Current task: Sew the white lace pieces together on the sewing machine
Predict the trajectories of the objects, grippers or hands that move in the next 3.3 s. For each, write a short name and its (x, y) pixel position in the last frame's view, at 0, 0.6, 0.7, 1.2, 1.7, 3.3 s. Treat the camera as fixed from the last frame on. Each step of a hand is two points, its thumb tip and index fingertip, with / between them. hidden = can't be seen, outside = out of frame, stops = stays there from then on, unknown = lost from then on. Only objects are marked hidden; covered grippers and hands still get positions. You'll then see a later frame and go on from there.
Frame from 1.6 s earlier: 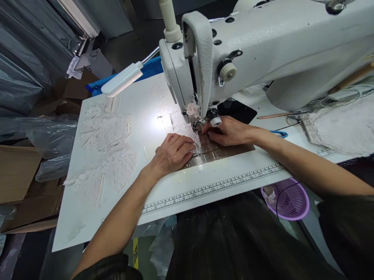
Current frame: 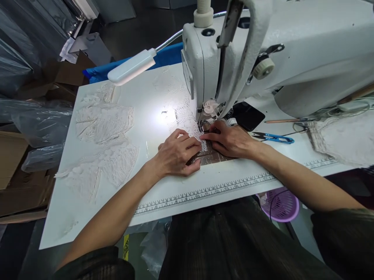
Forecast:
white lace piece: (189, 128) (187, 125) (187, 125) (185, 122) (183, 118) (163, 113)
left hand: (200, 159)/(202, 152) (200, 156)/(203, 144) (200, 155)/(203, 142) (199, 152)/(202, 138) (201, 150)/(201, 133) (181, 143)/(174, 115)
right hand: (211, 144)/(201, 137) (210, 143)/(201, 134) (210, 143)/(201, 133) (211, 143)/(201, 136) (218, 133)/(216, 136) (219, 143)/(210, 134)

